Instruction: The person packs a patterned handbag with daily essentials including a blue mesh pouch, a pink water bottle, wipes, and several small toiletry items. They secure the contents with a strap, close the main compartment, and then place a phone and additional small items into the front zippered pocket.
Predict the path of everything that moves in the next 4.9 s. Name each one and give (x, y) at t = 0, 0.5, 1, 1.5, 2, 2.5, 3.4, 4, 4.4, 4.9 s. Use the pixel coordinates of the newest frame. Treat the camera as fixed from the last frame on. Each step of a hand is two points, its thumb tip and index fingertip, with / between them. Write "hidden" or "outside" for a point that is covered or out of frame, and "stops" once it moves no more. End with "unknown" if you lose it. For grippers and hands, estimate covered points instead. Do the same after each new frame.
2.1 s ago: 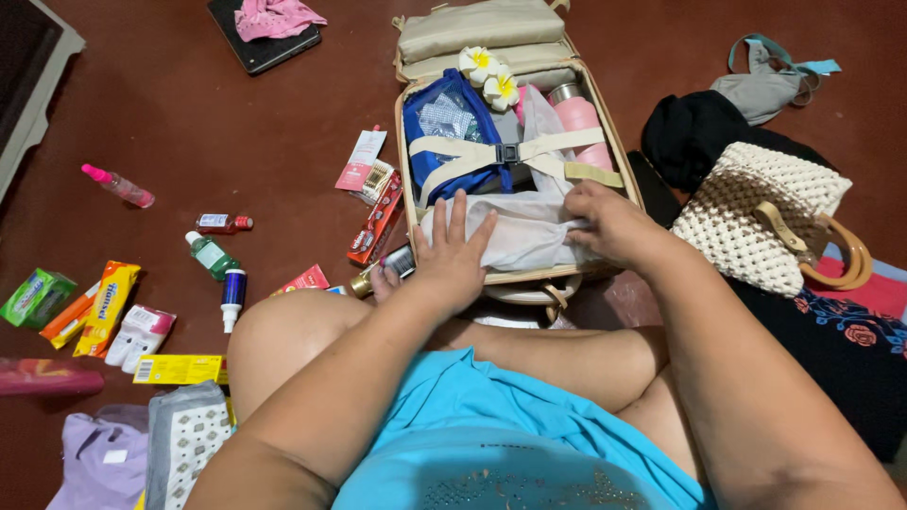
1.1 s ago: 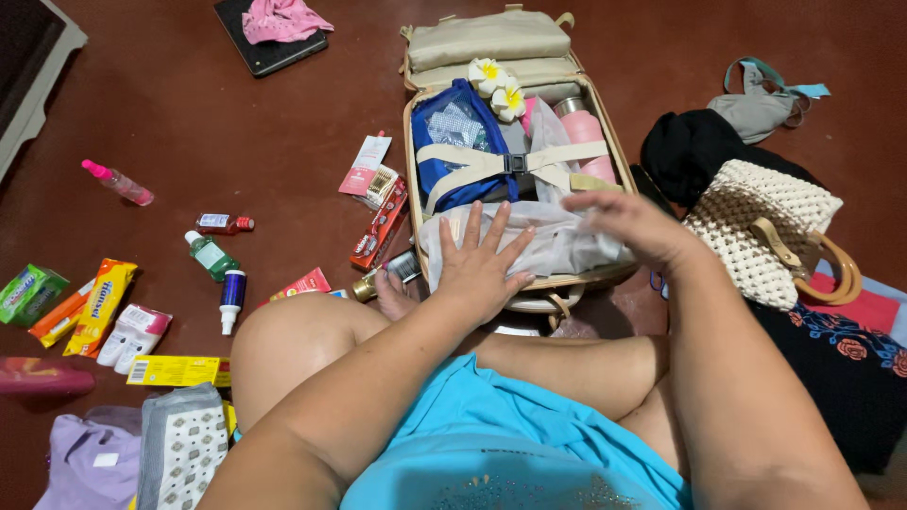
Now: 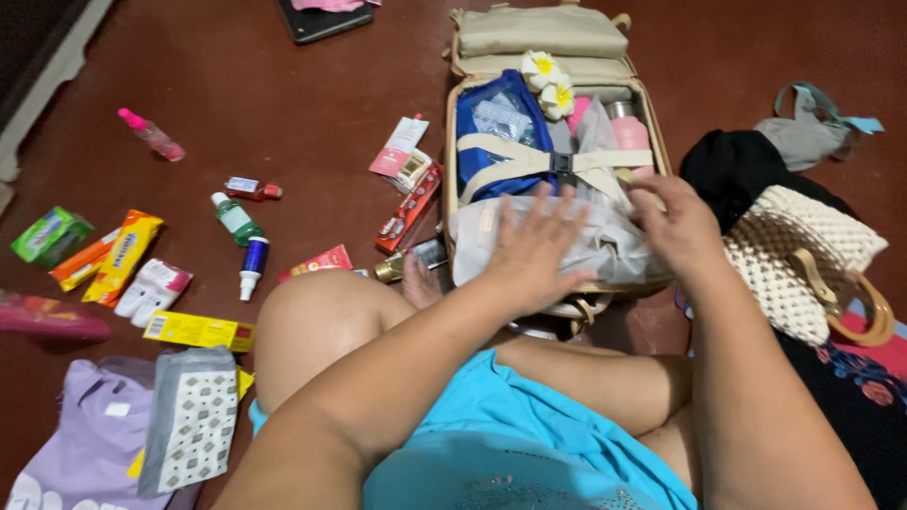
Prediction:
white fabric shoe pouch: (556, 244) (546, 237) (534, 235) (532, 245) stops
yellow Lipton tea box: (198, 331) (198, 331) (198, 331) (198, 331) (198, 331) (198, 331) (197, 327) (234, 340) (222, 334) (338, 162)
left hand: (589, 274)/(587, 203) (547, 238)/(527, 185) (524, 196)/(491, 143) (493, 163)/(450, 114) (435, 155)/(385, 130) (444, 142)/(390, 120) (214, 339)/(225, 309) (223, 317)/(131, 308) (218, 321)/(139, 289) (327, 154)/(299, 114)
right hand: (634, 201)/(636, 189) (571, 223)/(575, 211) (557, 226)/(561, 175) (529, 247)/(521, 201) (470, 236)/(458, 192) (485, 258)/(469, 217) (494, 256)/(470, 234) (534, 210)/(518, 178) (575, 132)/(579, 111) (550, 107)/(568, 80)

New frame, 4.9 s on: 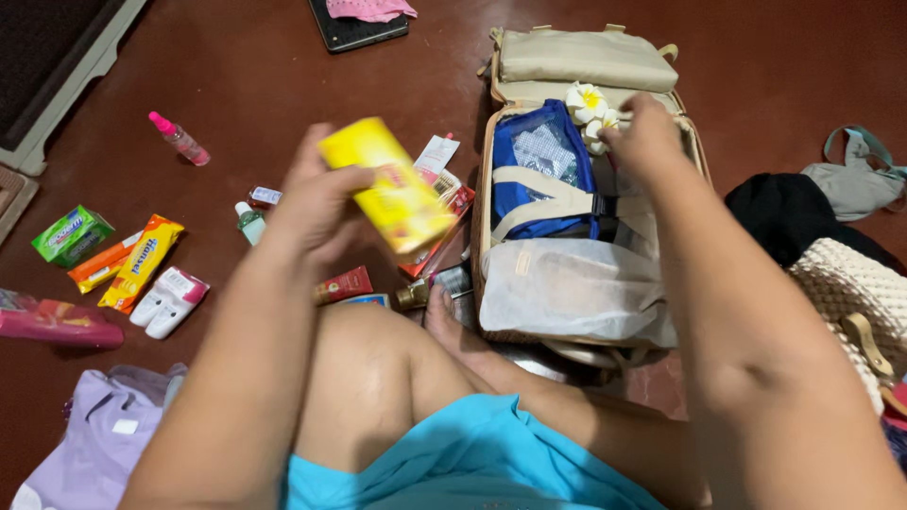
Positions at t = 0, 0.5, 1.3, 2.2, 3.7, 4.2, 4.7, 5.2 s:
yellow Lipton tea box: (387, 186) (502, 206) (620, 137) (594, 157) (613, 148) stops
white and yellow flower hair clip: (595, 116) (649, 117) hidden (659, 143) stops
red toothpaste box: (439, 234) (439, 234) (439, 234) (439, 234) (439, 234) (463, 211) (431, 170) (725, 230)
left hand: (376, 176)/(349, 131) (488, 189)/(491, 161) (605, 111)/(607, 100) (568, 203)/(582, 177) (433, 235)/(430, 226) (456, 247)/(447, 244) (431, 203)/(427, 205) (661, 221)/(653, 214)
right hand: (601, 139)/(622, 114) (656, 126)/(665, 98) (648, 124)/(640, 99) (605, 149)/(608, 153) (601, 227)/(616, 197) (595, 238)/(616, 201) (581, 229)/(589, 202) (750, 268)/(738, 234)

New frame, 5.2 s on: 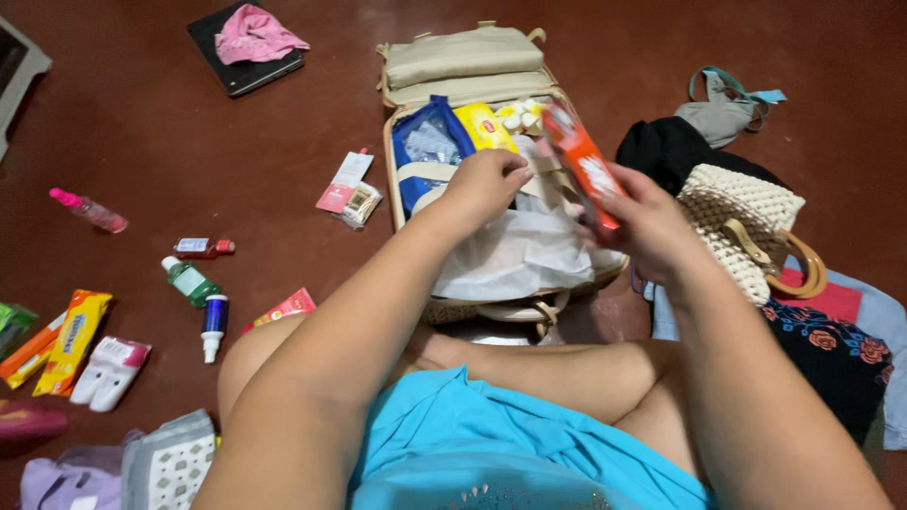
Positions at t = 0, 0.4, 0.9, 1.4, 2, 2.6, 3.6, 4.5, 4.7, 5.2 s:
white fabric shoe pouch: (513, 255) (513, 255) (513, 255) (513, 255) (513, 255) (513, 255) (481, 248) (492, 242) stops
red toothpaste box: (581, 167) (622, 204) (593, 193) (568, 169) (567, 169) (562, 178) stops
left hand: (531, 173)/(526, 169) (549, 176)/(540, 161) (554, 141)/(542, 141) (553, 141)/(553, 145) (564, 124)/(554, 98) (535, 105)/(527, 67) (459, 308)/(439, 303) (457, 298)/(451, 289) (472, 296)/(460, 284) (388, 173)/(396, 187)
right hand: (601, 191)/(592, 167) (655, 228)/(644, 202) (613, 233)/(609, 192) (574, 215)/(588, 178) (573, 226)/(577, 174) (623, 198)/(615, 167) (531, 289)/(515, 276) (563, 281)/(567, 278) (573, 276)/(575, 275) (590, 191)/(589, 173)

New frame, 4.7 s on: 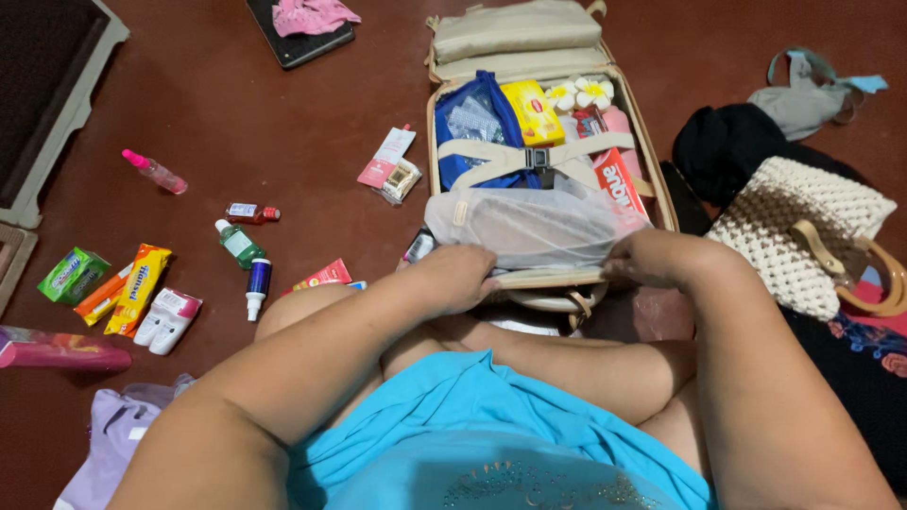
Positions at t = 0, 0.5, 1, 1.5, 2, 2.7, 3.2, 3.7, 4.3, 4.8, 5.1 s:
beige patterned travel bag: (541, 163) (534, 167) (535, 159) (527, 155) (529, 141) (534, 123) (541, 118) (567, 163) (539, 164) stops
left hand: (497, 287)/(486, 274) (420, 154)/(427, 169) (432, 62)/(434, 85) (431, 47)/(435, 50) (437, 57)/(426, 27) (435, 70)/(435, 39) (473, 35)/outside (455, 149)/(439, 102) (440, 189)/(446, 177) (435, 209)/(444, 198) (440, 223)/(444, 212)
right hand: (608, 273)/(611, 273) (635, 183)/(636, 163) (639, 184)/(649, 167) (638, 180)/(646, 159) (643, 182)/(656, 159) (654, 178)/(659, 176) (649, 162)/(662, 151) (681, 158)/(754, 112) (674, 179)/(662, 184) (661, 203)/(655, 210) (664, 207)/(664, 203)

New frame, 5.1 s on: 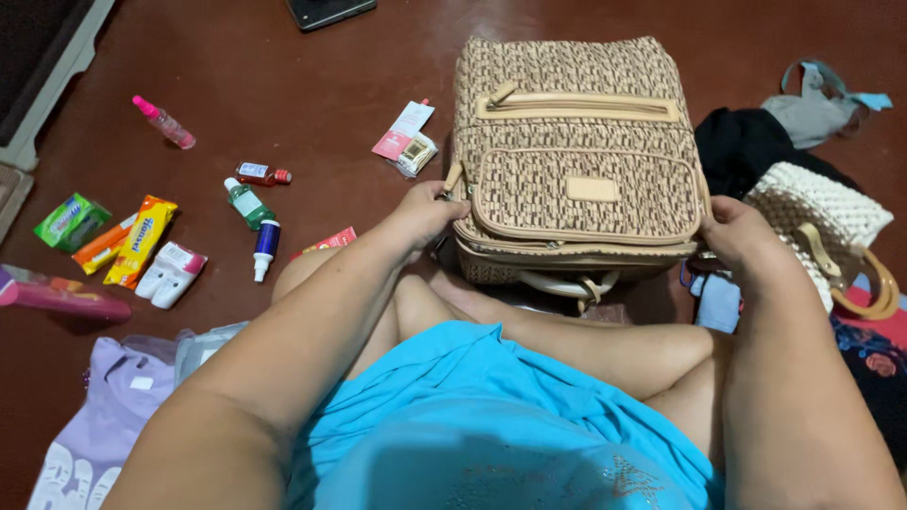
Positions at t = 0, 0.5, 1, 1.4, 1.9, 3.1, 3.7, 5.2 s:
beige patterned travel bag: (574, 163) (567, 155) (563, 148) (559, 141) (558, 139) (551, 137) (552, 132) (581, 134)
left hand: (468, 207)/(470, 197) (468, 200)/(459, 184) (452, 171)/(463, 178) (447, 172)/(457, 183) (444, 194)/(462, 230) (469, 187)/(466, 173) (462, 168)/(463, 173) (472, 130)/(482, 128)
right hand: (690, 209)/(688, 206) (488, 183)/(494, 132) (508, 171)/(502, 131) (508, 179)/(500, 138) (509, 177)/(501, 138) (508, 244)/(485, 157) (517, 223)/(467, 159) (537, 192)/(481, 134)

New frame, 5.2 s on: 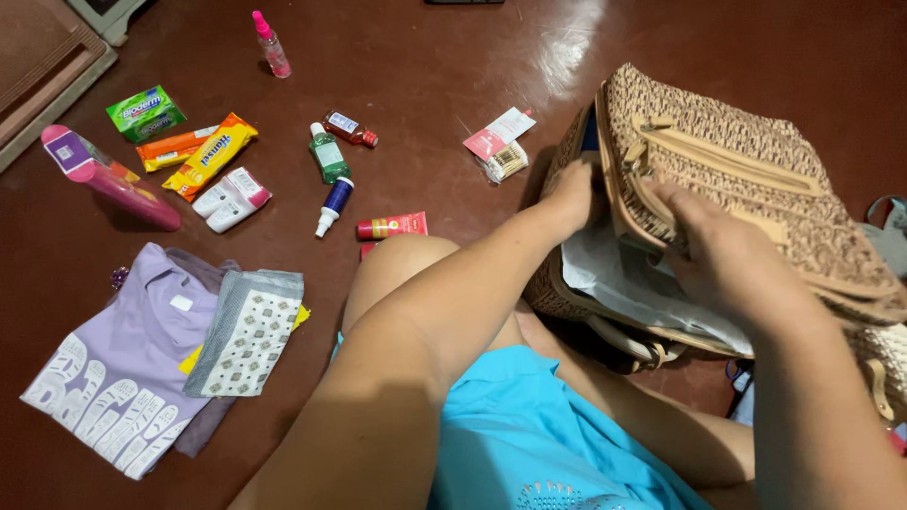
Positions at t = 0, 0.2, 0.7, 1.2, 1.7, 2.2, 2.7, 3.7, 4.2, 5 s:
beige patterned travel bag: (723, 213) (713, 213) (698, 210) (691, 212) (691, 223) (647, 213) (679, 221) (699, 214) (691, 216) (682, 210)
left hand: (591, 166)/(599, 167) (590, 169)/(591, 170) (573, 177)/(567, 181) (576, 181)/(580, 204) (573, 220)/(576, 215) (603, 192)/(617, 227) (597, 178)/(563, 200) (585, 95)/(601, 62) (600, 104)/(614, 100) (592, 84)/(594, 90)
right hand: (680, 258)/(649, 185) (663, 272)/(637, 201) (616, 282)/(600, 224) (617, 289)/(600, 223) (618, 292)/(597, 226) (612, 286)/(596, 224) (602, 289)/(589, 234) (585, 232)/(606, 181) (579, 232)/(600, 181) (583, 236)/(595, 187)

